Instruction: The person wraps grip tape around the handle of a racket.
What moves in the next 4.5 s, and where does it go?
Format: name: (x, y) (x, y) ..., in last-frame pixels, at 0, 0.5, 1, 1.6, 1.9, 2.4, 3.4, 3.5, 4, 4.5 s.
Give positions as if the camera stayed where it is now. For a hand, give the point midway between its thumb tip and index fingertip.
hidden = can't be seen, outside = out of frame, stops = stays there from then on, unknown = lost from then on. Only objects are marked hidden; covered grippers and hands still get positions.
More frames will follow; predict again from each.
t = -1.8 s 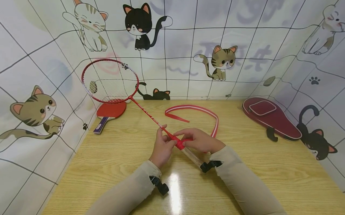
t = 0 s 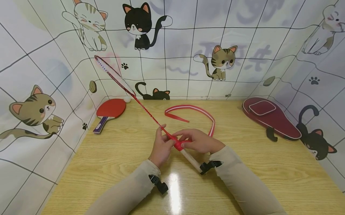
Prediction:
red grip tape: (212, 119) (210, 121) (210, 122) (208, 124) (207, 124) (206, 124) stops

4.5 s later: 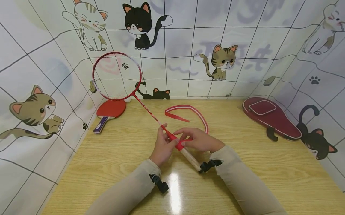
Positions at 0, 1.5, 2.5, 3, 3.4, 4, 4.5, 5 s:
red grip tape: (205, 122) (202, 119) (199, 118) (198, 117) (197, 116) (196, 115) (195, 115) (194, 113)

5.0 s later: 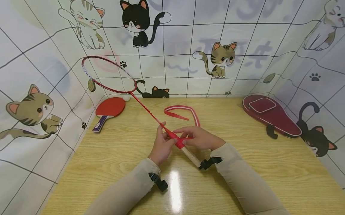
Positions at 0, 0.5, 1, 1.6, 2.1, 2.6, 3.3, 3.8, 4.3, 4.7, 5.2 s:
red grip tape: (193, 112) (192, 111) (191, 111) (191, 113) (190, 114) (190, 115) (189, 117) (187, 119) stops

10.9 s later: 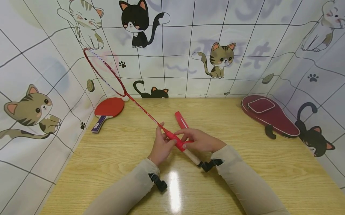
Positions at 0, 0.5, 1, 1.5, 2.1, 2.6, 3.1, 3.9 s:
red grip tape: (183, 124) (183, 125) (182, 127) (181, 127) (181, 137) (181, 140) (182, 144) (181, 145)

